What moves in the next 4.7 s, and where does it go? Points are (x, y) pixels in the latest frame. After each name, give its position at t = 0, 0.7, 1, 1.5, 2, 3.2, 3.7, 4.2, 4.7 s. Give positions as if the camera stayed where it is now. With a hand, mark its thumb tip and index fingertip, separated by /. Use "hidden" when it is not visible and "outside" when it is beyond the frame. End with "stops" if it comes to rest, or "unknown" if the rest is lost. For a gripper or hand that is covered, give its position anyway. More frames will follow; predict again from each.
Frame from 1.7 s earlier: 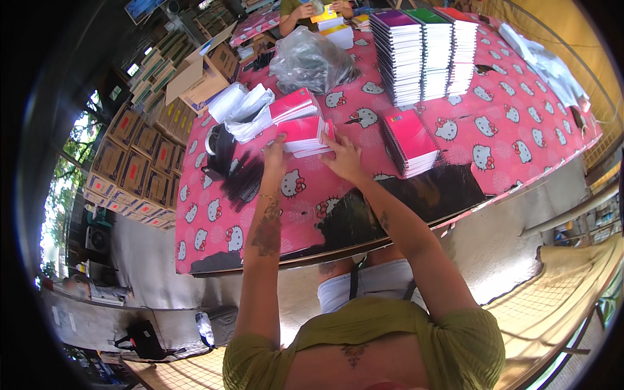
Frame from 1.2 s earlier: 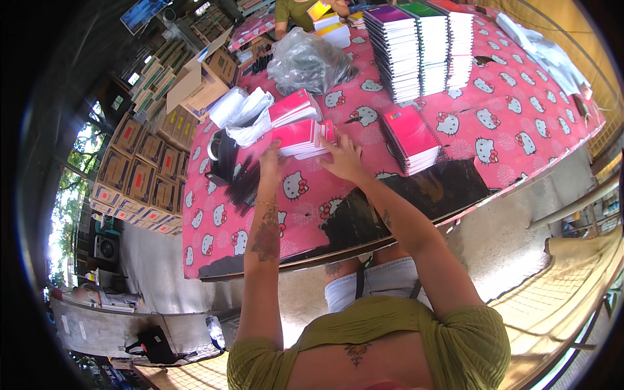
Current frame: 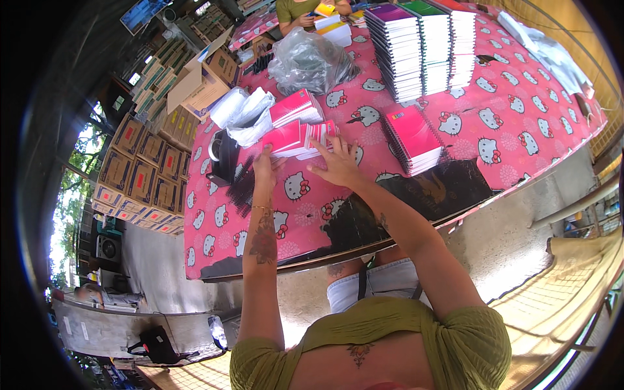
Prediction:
thin pink notebook section: hidden hidden (270, 142) (261, 142) (295, 185) hidden hidden hidden hidden
left hand: (270, 144)/(274, 148) (267, 147)/(270, 150) (270, 146)/(271, 149) (252, 147)/(247, 147) (306, 181)/(307, 171) (276, 137)/(281, 139) (273, 142)/(278, 143) (268, 146)/(273, 146) (262, 146)/(266, 145)
right hand: (308, 169)/(311, 140) (307, 171)/(308, 140) (310, 170)/(307, 141) (311, 170)/(306, 142) (347, 143)/(350, 126) (325, 165)/(327, 141) (320, 170)/(319, 144) (315, 170)/(321, 143) (320, 169)/(325, 145)

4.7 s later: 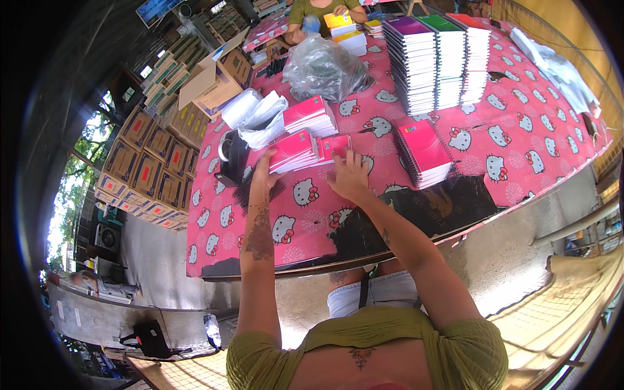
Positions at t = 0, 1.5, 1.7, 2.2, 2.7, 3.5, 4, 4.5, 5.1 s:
stack of unbound pink notebooks: (293, 151) (305, 198) (302, 194) (299, 190) (306, 193) (310, 186) (312, 184) (322, 179) (304, 161)
small bunch of pink notebooks: (334, 147) (336, 132) (349, 168) (336, 192) hidden hidden hidden hidden hidden
left hand: (273, 148)/(276, 148) (307, 211)/(288, 190) (311, 206)/(290, 187) (292, 201)/(290, 181) (327, 210)/(289, 182) (318, 192)/(287, 158) (354, 176)/(331, 153) (287, 164)/(311, 160) (297, 148)/(283, 146)
right hand: (329, 176)/(335, 152) (353, 141)/(352, 130) (354, 188)/(349, 182) (327, 203)/(325, 195) (344, 193)/(347, 147) (337, 198)/(344, 151) (339, 194)/(347, 150) (344, 197)/(348, 155) (312, 147)/(330, 155)

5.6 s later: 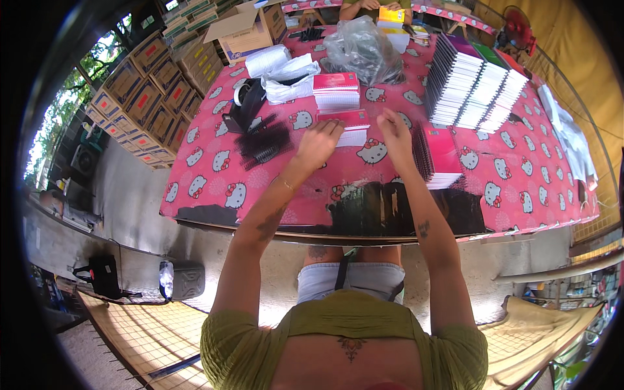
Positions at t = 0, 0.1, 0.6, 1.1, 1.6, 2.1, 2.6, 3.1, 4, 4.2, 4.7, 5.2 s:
pink notebook: (343, 119) (351, 131) (353, 135) (364, 193) (356, 189) (359, 189) (358, 188) (362, 192) (363, 200) (360, 196) (350, 203) (349, 205)
black spiral coil: hidden hidden hidden hidden (282, 159) (307, 185) (305, 182) (316, 176) (337, 182) (339, 182) (333, 194) (339, 194)
left hand: (338, 136)/(342, 123) (341, 144)/(346, 129) (342, 137)/(345, 130) (327, 167)/(320, 148) (296, 157)/(295, 148) (317, 182)/(319, 177) (322, 176)/(321, 172) (343, 187)/(343, 168) (365, 213)/(346, 173) (368, 233)/(355, 195) (368, 229)/(354, 193) (372, 233)/(364, 196)
right hand: (378, 119)/(384, 109) (372, 143)/(385, 120) (374, 154)/(394, 129) (371, 194)/(375, 188) (363, 194)/(361, 185) (364, 192)/(363, 184) (364, 192)/(364, 185) (368, 196)/(368, 188) (366, 200)/(365, 190) (365, 202)/(363, 191) (357, 210)/(354, 198) (358, 211)/(355, 197)

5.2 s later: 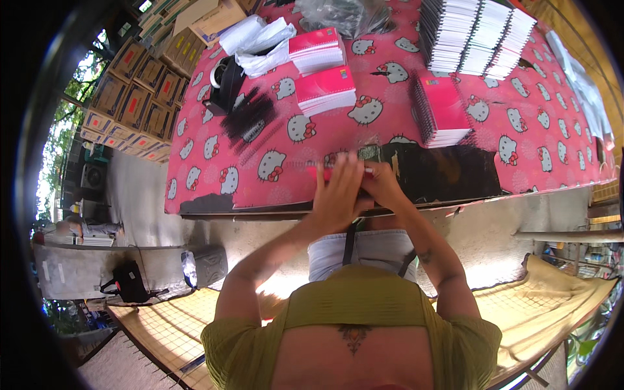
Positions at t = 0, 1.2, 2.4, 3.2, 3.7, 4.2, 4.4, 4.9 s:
pink notebook: (343, 174) (357, 165) (443, 100) stops
pink notebook: hidden (318, 85) (348, 131) (353, 163) (352, 164) (354, 166) (357, 165) (361, 166)
black spiral coil: (330, 164) (355, 152) (425, 102) stops
black spiral coil: hidden hidden hidden (299, 163) (300, 159) (304, 156) (311, 148) (307, 143)
left hand: (371, 203)/(357, 163) (350, 166)/(357, 150) (329, 145)/(336, 124) (308, 162)/(310, 151) (317, 160)/(314, 149) (333, 160)/(326, 130) (348, 185)/(332, 150) (356, 200)/(336, 159)
right hand: (353, 180)/(348, 165) (388, 150)/(391, 135) (389, 154)/(401, 123) (363, 167)/(360, 156) stops

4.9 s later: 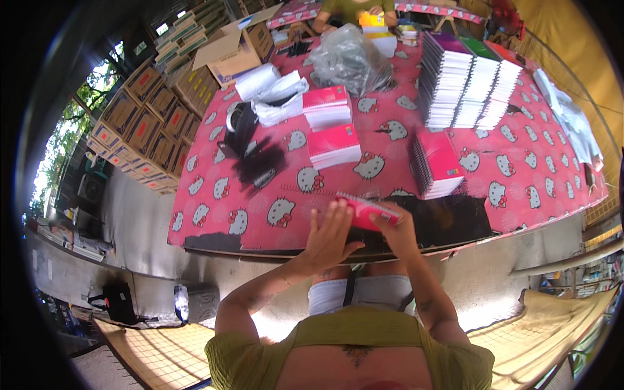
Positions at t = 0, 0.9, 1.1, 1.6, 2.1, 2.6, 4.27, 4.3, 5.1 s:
pink notebook: (370, 214) (370, 226) (372, 224) (370, 222) (361, 219) (367, 216) (369, 210) (364, 199) (443, 153)
black spiral coil: (320, 192) (337, 215) (344, 210) (335, 207) (343, 209) (344, 212) (366, 203) (366, 196) (429, 155)
left hand: (362, 246)/(345, 208) (357, 227)/(357, 217) (363, 224)/(360, 195) (379, 232)/(366, 193) (388, 250)/(378, 216) (377, 225)/(374, 215) (366, 215)/(364, 205) (365, 210)/(361, 200) (333, 156)/(339, 143)
right hand: (370, 216)/(369, 206) (374, 228)/(370, 218) (373, 224)/(371, 215) (376, 222)/(373, 213) (378, 216)/(375, 205) (370, 225)/(369, 218) (392, 210)/(398, 193) (392, 210)/(400, 189) (450, 157)/(462, 136)

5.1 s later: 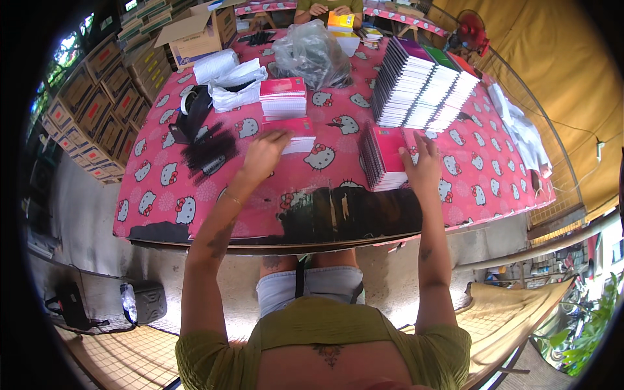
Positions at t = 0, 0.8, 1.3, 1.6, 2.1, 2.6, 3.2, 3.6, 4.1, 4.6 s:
pink notebook: (289, 130) (317, 197) (317, 197) (316, 198) (319, 201) (319, 206) (321, 209) (325, 206) (322, 211) (322, 214)
black spiral coil: hidden hidden (266, 194) (268, 190) (275, 184) (275, 189) (279, 192) (289, 188) (295, 193) (296, 198)
left hand: (285, 146)/(292, 133) (227, 159)/(224, 152) (278, 197)/(279, 187) (280, 191)/(280, 179) (300, 192)/(301, 165) (295, 192)/(293, 189) (299, 201)/(298, 192) (315, 230)/(304, 193) (318, 210)/(294, 168) (305, 208)/(305, 190)
right hand: (400, 152)/(414, 134) (323, 200)/(330, 186) (324, 203)/(319, 192) (323, 203)/(319, 194) (326, 203)/(322, 193) (325, 208)/(320, 198) (327, 211)/(322, 199) (328, 207)/(324, 195) (322, 215)/(316, 203) (323, 216)/(318, 203)

